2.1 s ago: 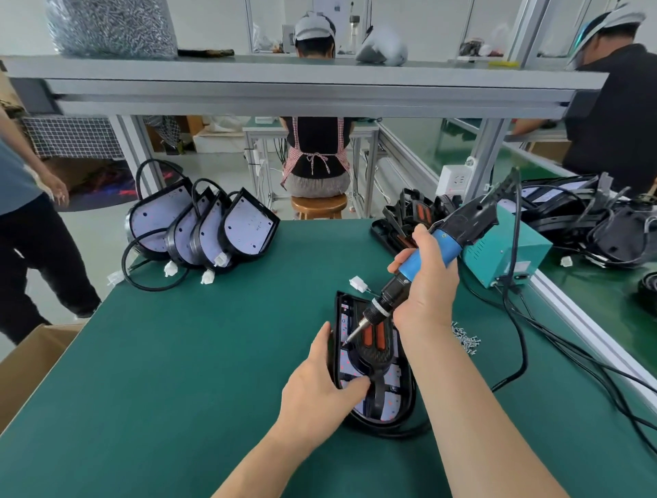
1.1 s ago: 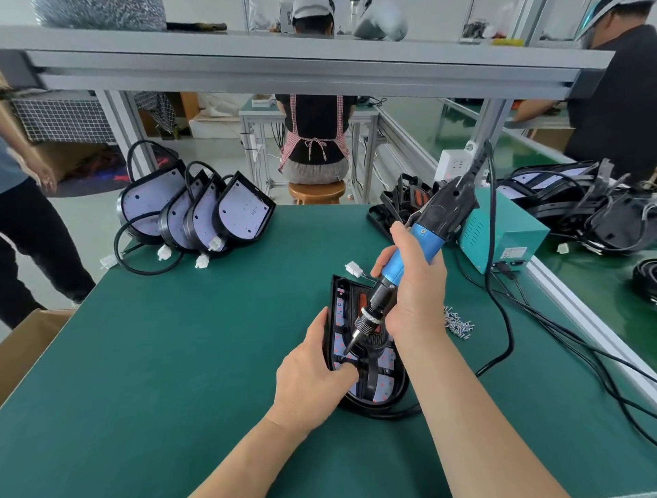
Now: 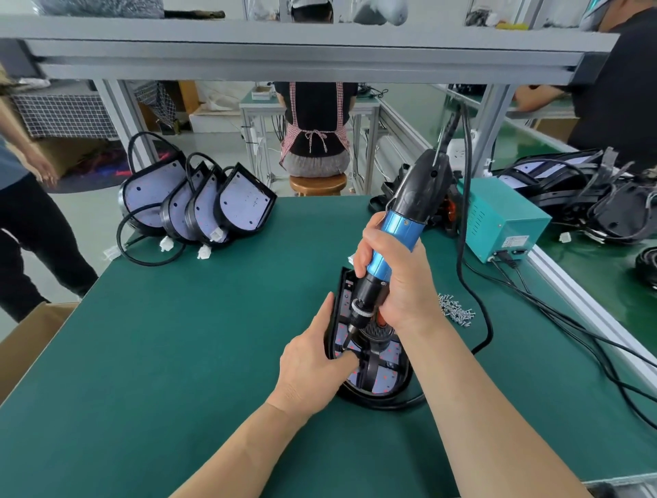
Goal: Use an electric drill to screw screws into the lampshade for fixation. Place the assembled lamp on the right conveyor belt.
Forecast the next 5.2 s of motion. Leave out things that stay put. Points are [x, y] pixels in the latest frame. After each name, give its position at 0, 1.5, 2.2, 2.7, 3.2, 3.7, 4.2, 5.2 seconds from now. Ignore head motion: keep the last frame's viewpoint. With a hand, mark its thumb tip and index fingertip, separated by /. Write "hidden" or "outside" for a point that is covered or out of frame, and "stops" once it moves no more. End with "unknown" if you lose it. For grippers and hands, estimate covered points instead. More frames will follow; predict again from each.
blue and black electric screwdriver: [395, 242] [550, 302] [543, 308] [550, 320] stops
assembled black lamp with orange stripes: [370, 335] [374, 331] [375, 330] [369, 327] [364, 325] [362, 322] [393, 303] outside
left hand: [353, 352]/[337, 287] [351, 353]/[346, 301] [351, 354]/[345, 302] [340, 344]/[345, 311] [335, 338]/[347, 315] [328, 334]/[339, 307] [314, 316]/[316, 300] [418, 340]/[375, 347]
right hand: [361, 235]/[369, 231] [541, 274]/[543, 293] [517, 295]/[570, 300] [506, 305]/[539, 283] [401, 297]/[419, 309] [392, 313]/[399, 310] [430, 296]/[425, 290] outside

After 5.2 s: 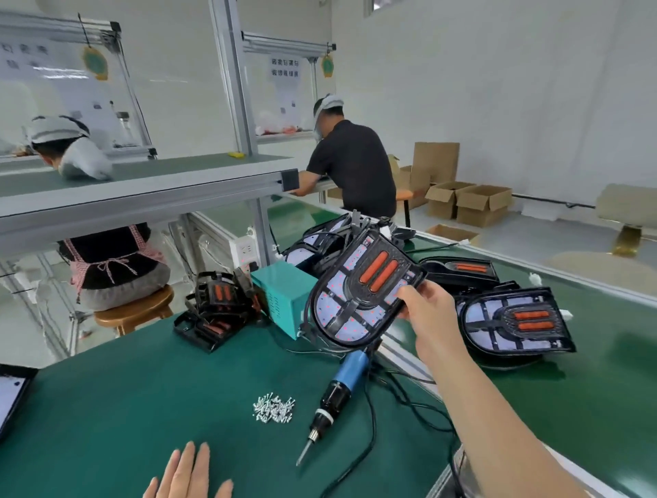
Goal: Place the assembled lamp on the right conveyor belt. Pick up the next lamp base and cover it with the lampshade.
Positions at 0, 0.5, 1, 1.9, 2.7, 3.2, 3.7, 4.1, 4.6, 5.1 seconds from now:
black lamp base with white LED panel: [10, 395] [10, 395] [10, 395] [10, 395] [10, 395] [2, 397] [25, 400] [48, 398] [151, 421] [146, 429]

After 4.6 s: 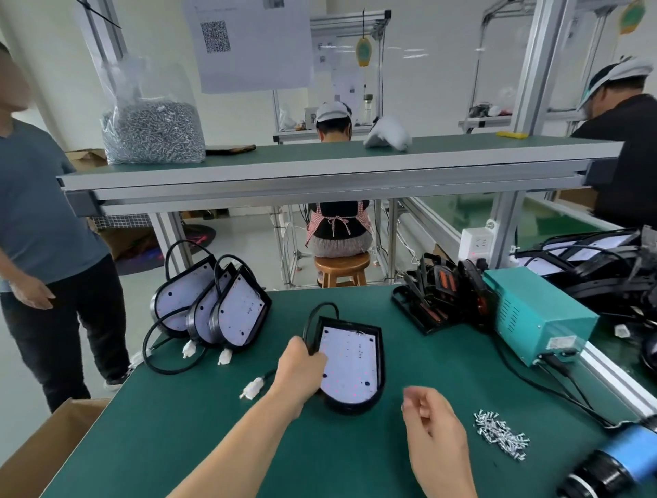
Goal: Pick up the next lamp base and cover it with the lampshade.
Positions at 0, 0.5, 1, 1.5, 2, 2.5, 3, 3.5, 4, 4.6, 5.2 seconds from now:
black lamp base with white LED panel: [349, 365] [347, 371] [363, 373] [361, 418] [356, 428] stops
black lampshade frame with orange stripes: [477, 294] [477, 294] [477, 294] [477, 294] [477, 294] [472, 283] [469, 290] [491, 308] [491, 349] [369, 407] [357, 421]
left hand: [314, 355]/[309, 356] [314, 361]/[303, 370] [342, 375]/[343, 379] [336, 425]/[323, 433] [327, 419]/[303, 429] [323, 421]/[328, 399] [321, 416]/[328, 398] [322, 414]/[328, 398] [329, 409]/[332, 397] [320, 396]/[328, 399] [314, 392]/[330, 396]
right hand: [405, 401]/[398, 395] [405, 406]/[405, 383] [398, 409]/[400, 381] [401, 421]/[419, 430] [392, 395]/[415, 423] [473, 290]/[499, 268] [475, 303]/[475, 290] [504, 315]/[506, 298] [521, 335]/[534, 344] [416, 357]/[409, 343] [398, 376]/[388, 362]

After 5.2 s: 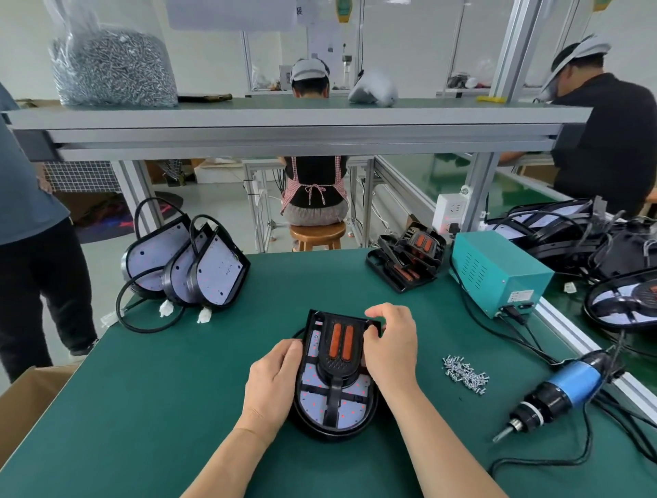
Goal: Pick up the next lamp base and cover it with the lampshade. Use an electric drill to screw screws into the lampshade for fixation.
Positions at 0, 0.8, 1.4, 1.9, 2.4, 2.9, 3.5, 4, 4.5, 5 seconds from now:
blue and black electric screwdriver: [571, 385] [571, 385] [571, 385] [571, 385] [571, 385] [571, 385] [571, 385] [565, 383] [570, 375] [591, 364]
black lamp base with white LED panel: [337, 376] [336, 375] [336, 374] [337, 372] [336, 374] [335, 375] [340, 376] [366, 390] stops
left hand: [298, 341]/[312, 346] [305, 357]/[309, 350] [306, 356]/[314, 352] [305, 354]/[311, 342] [305, 356]/[312, 350] [307, 354]/[311, 353] [321, 364]/[314, 342] [338, 361]/[322, 353] [438, 345]/[449, 344] [426, 344]/[438, 350]
right hand: [376, 327]/[367, 315] [398, 269]/[391, 265] [406, 275]/[395, 266] [407, 271]/[398, 266] [402, 281]/[398, 276] [405, 296]/[398, 290] [534, 345]/[561, 359] [534, 386]/[583, 382] [543, 383]/[546, 381] [581, 341]/[558, 353]

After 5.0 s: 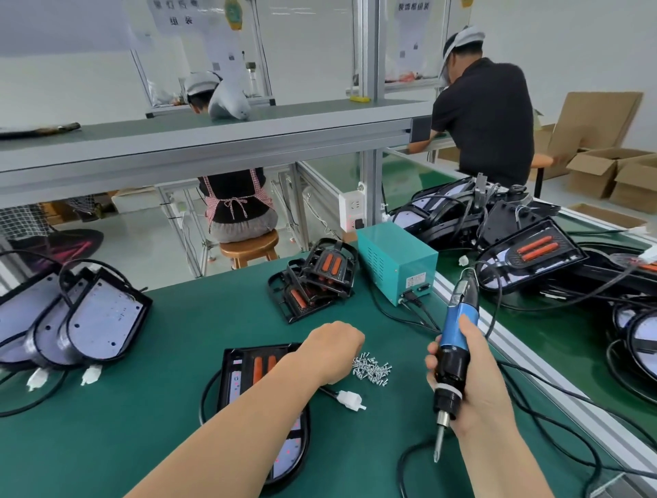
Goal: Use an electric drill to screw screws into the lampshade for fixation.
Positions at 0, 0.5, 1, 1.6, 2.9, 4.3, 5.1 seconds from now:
blue and black electric screwdriver: [457, 337] [430, 340] [417, 334] [383, 293] [380, 300] [365, 260] [332, 267]
small silver screw: hidden hidden hidden [306, 384] [285, 388] [295, 349] [295, 359]
left hand: [333, 347]/[347, 350] [338, 353]/[351, 356] [336, 345]/[352, 341] [298, 389]/[304, 381] [282, 399]/[284, 388] [280, 370]/[242, 360] [280, 373]/[257, 357]
right hand: [451, 316]/[436, 331] [422, 321]/[402, 319] [406, 304]/[393, 311] [363, 265]/[363, 244] [369, 253]/[364, 248] [352, 228]/[358, 239] [312, 245]/[320, 256]

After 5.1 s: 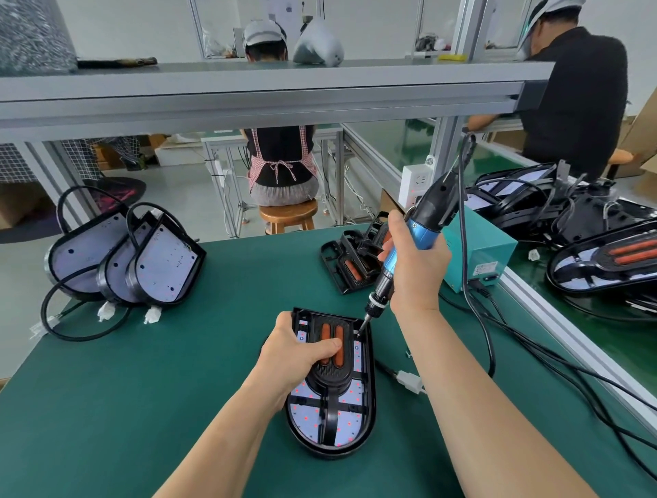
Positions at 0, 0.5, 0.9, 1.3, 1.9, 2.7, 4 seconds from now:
blue and black electric screwdriver: [413, 242] [399, 242] [400, 246] [408, 246] [480, 276] [518, 320] [525, 327]
left hand: [341, 344]/[313, 324] [341, 344]/[315, 322] [342, 344]/[314, 323] [341, 344]/[313, 324] [351, 309]/[337, 307] [445, 340]/[451, 369] [411, 345]/[417, 345]
right hand: [392, 215]/[398, 229] [368, 226]/[383, 235] [367, 233]/[375, 238] [380, 223]/[388, 224] [482, 234]/[474, 245] [532, 286]/[521, 295] [539, 291]/[532, 301]

